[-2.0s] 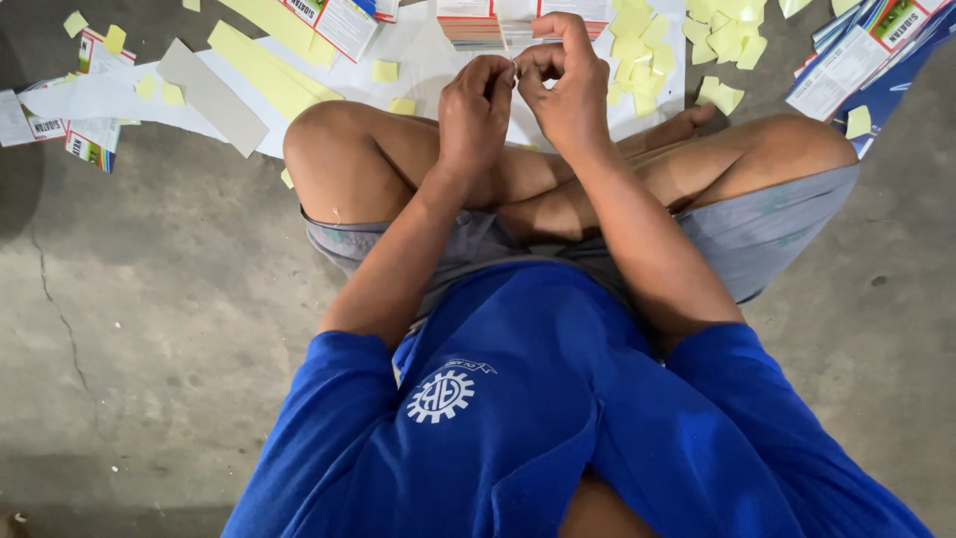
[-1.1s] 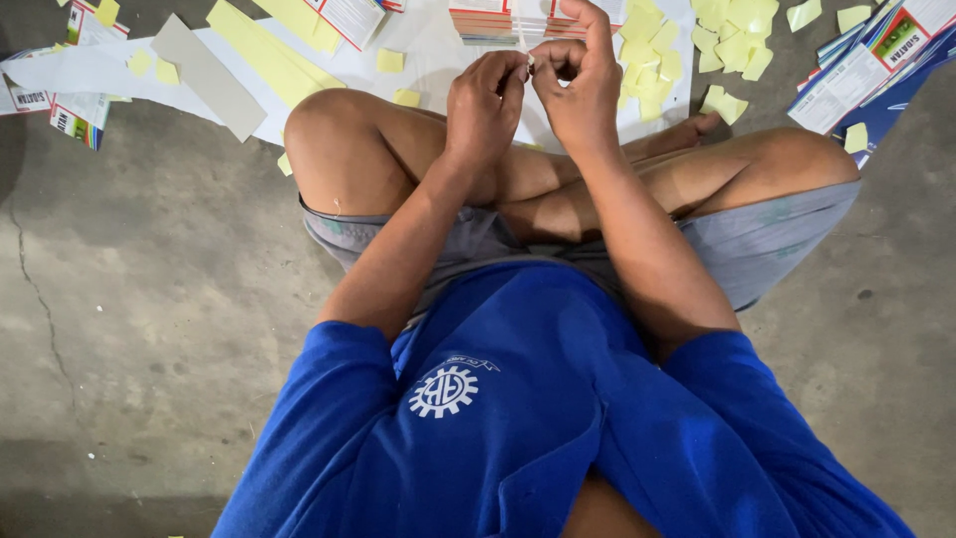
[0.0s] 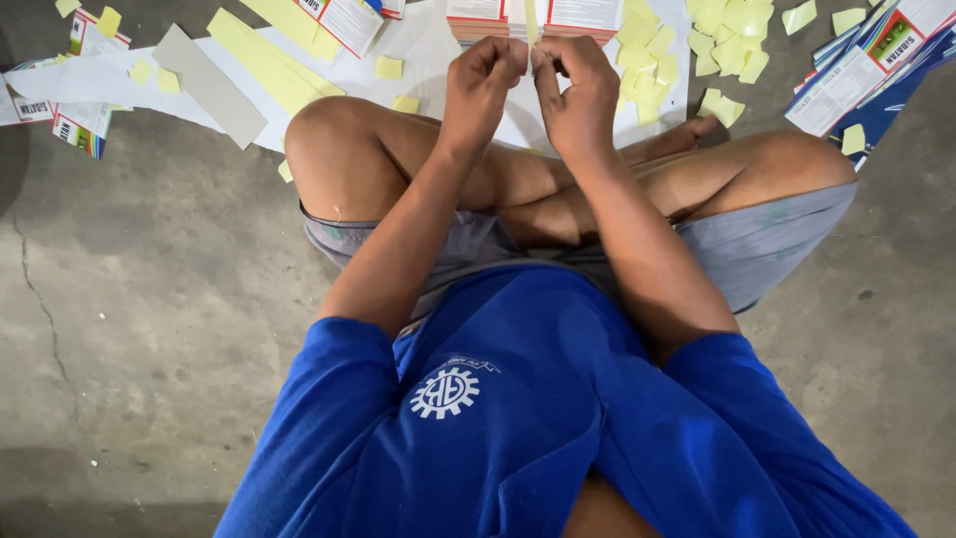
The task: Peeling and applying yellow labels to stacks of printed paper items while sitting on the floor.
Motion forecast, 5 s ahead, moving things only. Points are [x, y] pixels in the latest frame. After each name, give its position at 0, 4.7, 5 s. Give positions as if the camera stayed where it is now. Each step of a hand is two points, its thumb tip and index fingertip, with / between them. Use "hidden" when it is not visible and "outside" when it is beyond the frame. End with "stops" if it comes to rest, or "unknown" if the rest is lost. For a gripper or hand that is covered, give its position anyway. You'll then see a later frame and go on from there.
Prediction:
yellow-backed adhesive strip: [532, 22] outside outside
left hand: [520, 51]/[525, 61] [505, 3]/outside unknown
right hand: [537, 56]/[541, 50] outside outside

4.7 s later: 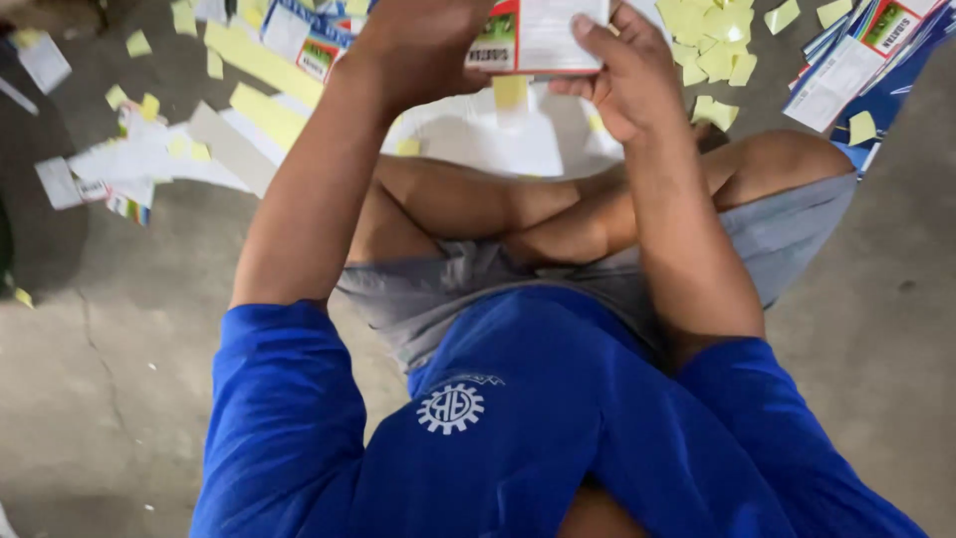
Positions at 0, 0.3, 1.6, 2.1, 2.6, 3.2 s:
stack of printed labels: [535, 34] outside [515, 5] [513, 4] [519, 9] [509, 17]
right hand: [598, 13]/[574, 7] outside outside [582, 13]/outside [597, 11]/outside outside/[594, 1]

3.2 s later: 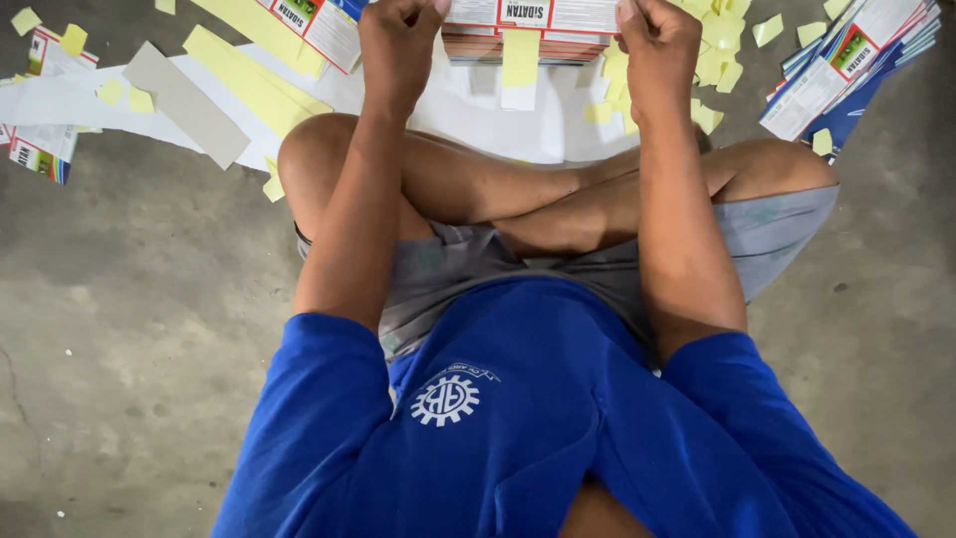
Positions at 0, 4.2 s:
stack of printed labels: [530, 13] [507, 6]
right hand: [621, 1]/[615, 10] [542, 25]/[530, 17]

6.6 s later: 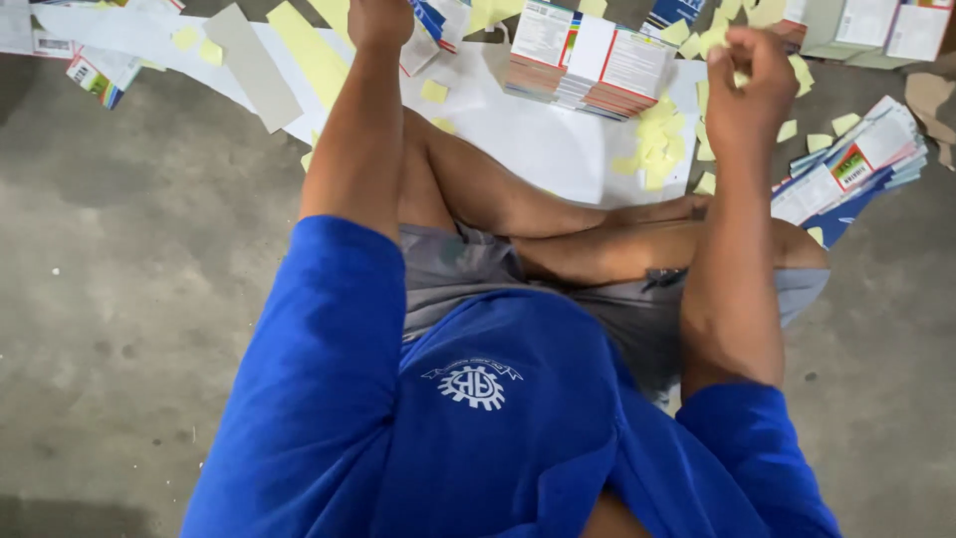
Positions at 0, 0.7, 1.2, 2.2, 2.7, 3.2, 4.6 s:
yellow-backed adhesive strip: [311, 54] [311, 54] [311, 54] [295, 18] [522, 65] [577, 84] [540, 81]
left hand: [393, 1]/outside [320, 46]/[292, 55] [319, 60]/[300, 69] [297, 6]/[268, 19] [519, 39]/[509, 35] [556, 119]/[553, 126] [571, 114]/[572, 108]
right hand: [715, 55]/[728, 35] [713, 61]/[722, 46] [697, 73]/[704, 61] [677, 88]/[685, 70] [567, 118]/[563, 111] [582, 104]/[578, 113] [584, 105]/[611, 92]

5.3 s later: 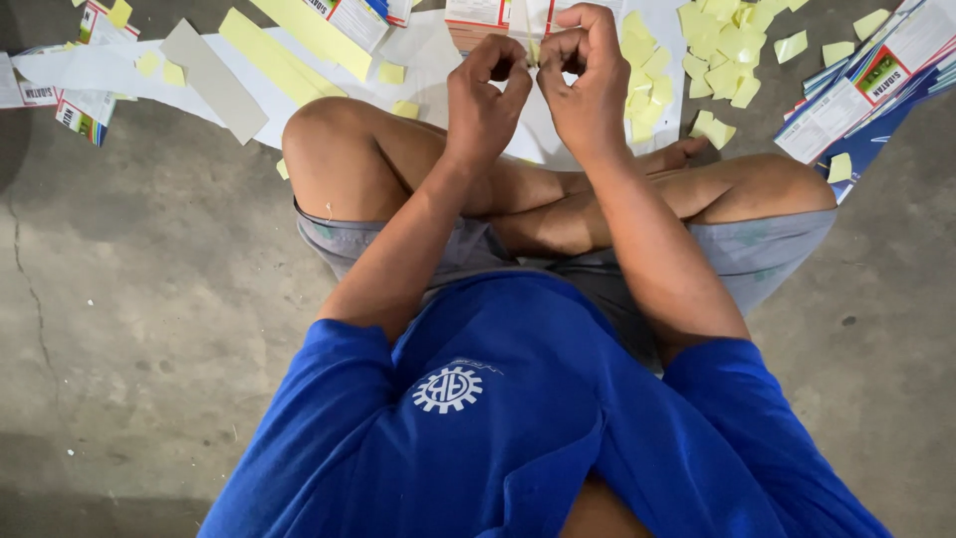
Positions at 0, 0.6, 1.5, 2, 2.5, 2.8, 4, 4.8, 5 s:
yellow-backed adhesive strip: [529, 33] [529, 24] [530, 24] outside stops
left hand: [521, 61]/[518, 57] [520, 61]/[527, 58] [510, 42]/[503, 80] outside/[423, 1] outside outside outside outside outside
right hand: [544, 49]/[562, 23] [544, 44]/[545, 38] outside unknown

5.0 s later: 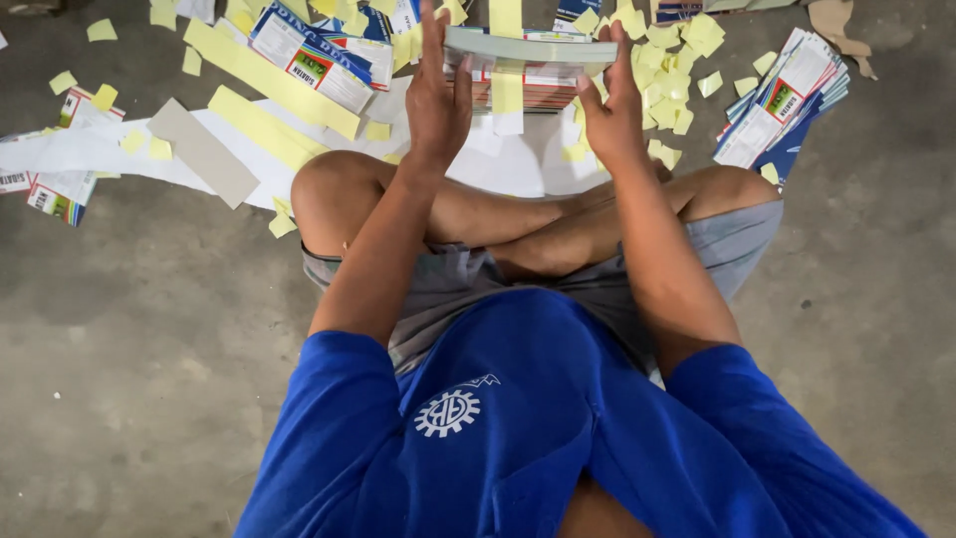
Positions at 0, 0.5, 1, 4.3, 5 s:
stack of printed labels: [530, 49] [529, 51] [528, 48] [508, 49] [499, 51]
left hand: [463, 61]/[427, 10] [448, 68]/[435, 30] [443, 64]/[440, 43] [488, 88]/[486, 21] [492, 82]/[484, 45]
right hand: [578, 75]/[616, 23] [598, 66]/[612, 30] [602, 63]/[604, 46] [525, 14]/[535, 5] [527, 65]/[513, 59]

